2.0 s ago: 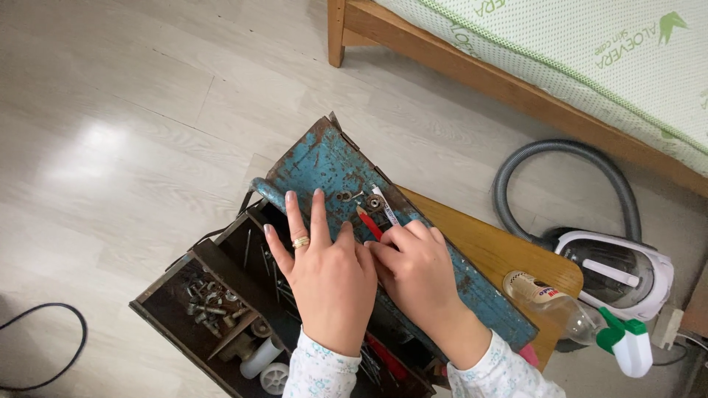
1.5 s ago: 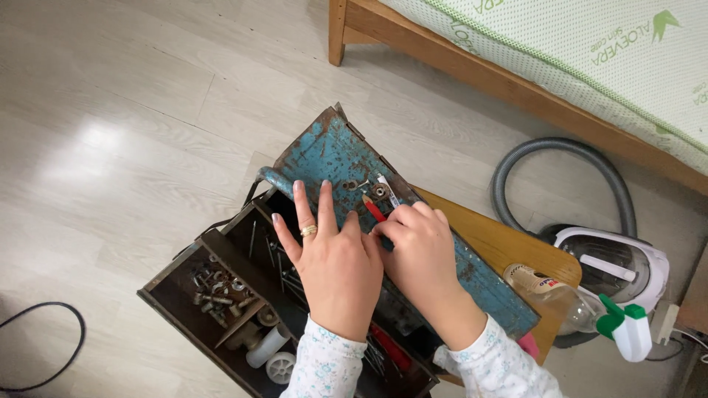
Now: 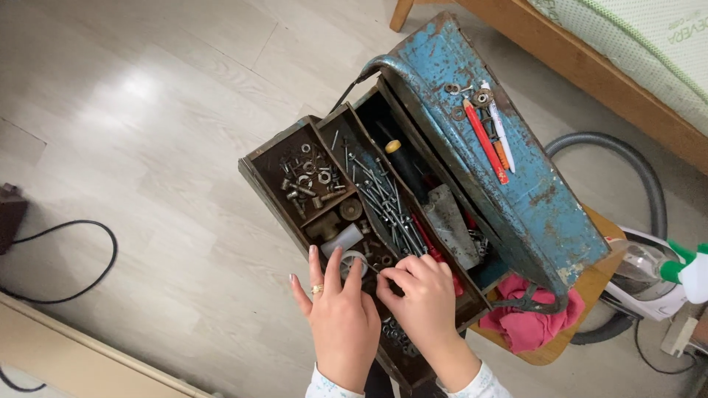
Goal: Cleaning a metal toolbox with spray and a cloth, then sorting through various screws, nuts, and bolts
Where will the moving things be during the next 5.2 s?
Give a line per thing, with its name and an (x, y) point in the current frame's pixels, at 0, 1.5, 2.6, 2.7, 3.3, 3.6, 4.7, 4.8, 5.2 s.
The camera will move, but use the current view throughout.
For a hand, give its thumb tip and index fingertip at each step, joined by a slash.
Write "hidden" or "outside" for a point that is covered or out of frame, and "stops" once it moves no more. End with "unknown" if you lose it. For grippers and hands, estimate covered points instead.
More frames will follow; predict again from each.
small metal fastener: hidden (444, 97) (465, 93) (464, 101) (407, 211) (383, 253) hidden hidden hidden
left hand: (354, 294)/(362, 264) (449, 100)/(441, 95) (461, 115)/(469, 92) (457, 130)/(465, 99) (397, 251)/(408, 214) (372, 291)/(383, 255) (385, 285)/(393, 251) (396, 275)/(406, 239) (451, 191)/(467, 155)
right hand: (383, 274)/(383, 278) (444, 108)/(441, 99) (465, 102)/(463, 97) (464, 110)/(465, 105) (412, 217)/(410, 213) (386, 258)/(386, 253) (399, 255)/(397, 249) (414, 246)/(414, 241) (496, 194)/(497, 185)

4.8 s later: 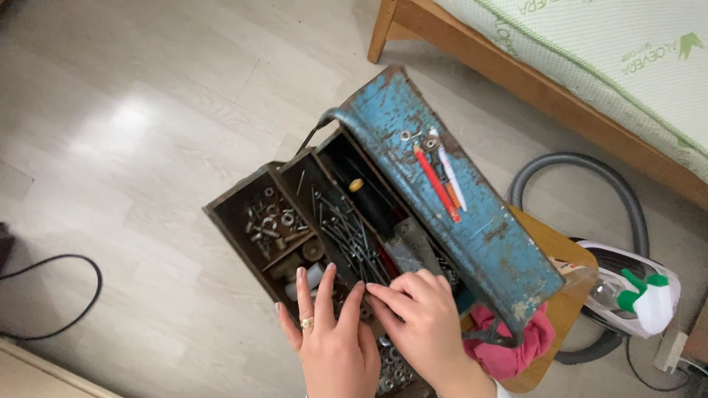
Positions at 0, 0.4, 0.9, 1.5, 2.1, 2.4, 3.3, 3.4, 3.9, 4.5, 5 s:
red carpenter pencil: (437, 184) (437, 184) (434, 183) (435, 187) (439, 202) (403, 244) (337, 293) (337, 292) stops
left hand: (355, 321)/(364, 285) (401, 240)/(414, 205) (408, 177)/(411, 151) (413, 172)/(411, 154) (401, 197)/(411, 160) (363, 242)/(376, 204) (308, 299)/(313, 264) (310, 297)/(313, 262) (334, 292)/(340, 258) (429, 199)/(435, 169) (425, 165)/(428, 136)
right hand: (369, 294)/(369, 289) (448, 238)/(449, 229) (441, 229)/(451, 225) (442, 228)/(450, 226) (452, 244)/(458, 242) (422, 283)/(428, 281) (357, 322)/(363, 318) (357, 322)/(362, 317) (383, 314)/(388, 310) (458, 193)/(459, 189) (437, 152)/(439, 148)

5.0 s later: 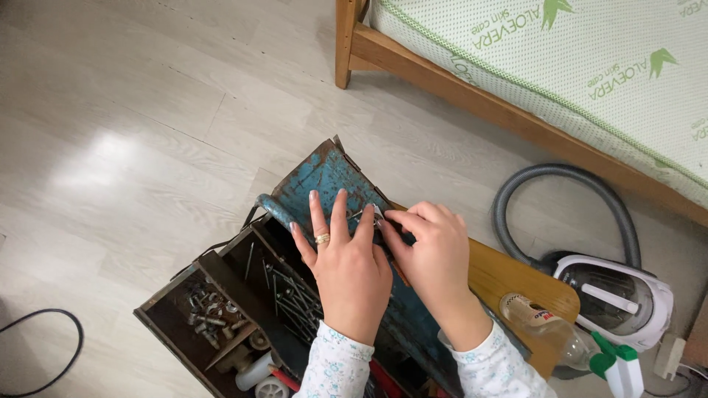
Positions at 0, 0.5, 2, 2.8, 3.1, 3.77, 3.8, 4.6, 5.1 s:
large rusty round washer: (375, 220) (378, 219) (357, 326) (310, 384) (313, 375) hidden hidden hidden hidden
left hand: (369, 241)/(372, 208) (373, 233)/(376, 212) (328, 367)/(347, 321) outside/(306, 377) outside/(308, 376) (329, 395)/(336, 350) (333, 389)/(339, 344) (358, 242)/(360, 226) (353, 267)/(355, 246)
right hand: (384, 222)/(387, 216) (380, 221)/(385, 228) (373, 329)/(374, 331) (319, 389)/(322, 390) (320, 387)/(323, 382) (371, 368)/(370, 363) (376, 361)/(375, 356) (361, 233)/(364, 229) (366, 244)/(366, 241)

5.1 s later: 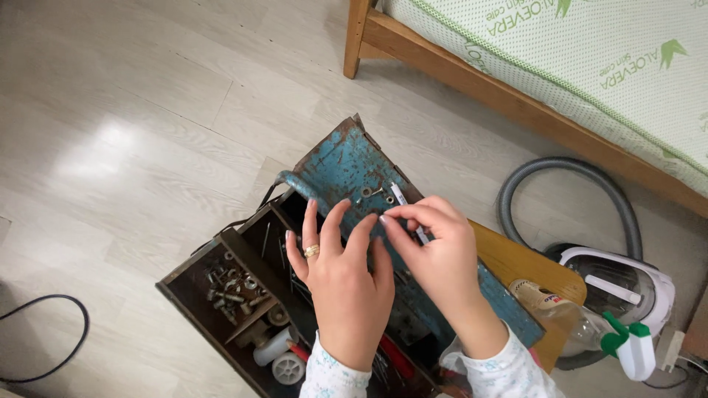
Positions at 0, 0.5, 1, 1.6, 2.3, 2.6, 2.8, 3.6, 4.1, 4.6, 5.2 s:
short rusty bolt: (378, 219) (356, 318) (318, 385) (321, 382) hidden hidden hidden hidden hidden hidden hidden
small dark screw: hidden hidden (395, 222) (395, 222) hidden hidden hidden hidden (391, 251) (343, 337) (321, 378)
left hand: (375, 240)/(377, 220) (356, 354)/(358, 323) outside/(317, 383) outside/(315, 375) (335, 389)/(334, 348) (370, 315)/(373, 280) (377, 258)/(384, 229) (386, 230)/(389, 214) (381, 280)/(389, 251) (328, 373)/(342, 338) outside/(318, 377)
right hand: (387, 219)/(387, 216) (369, 309)/(361, 301) (329, 382)/(323, 376) (331, 383)/(332, 375) (368, 363)/(364, 360) (410, 284)/(408, 279) (408, 228)/(404, 226) (392, 216)/(394, 220) (396, 249)/(396, 251) (350, 334)/(349, 339) (324, 383)/(326, 379)

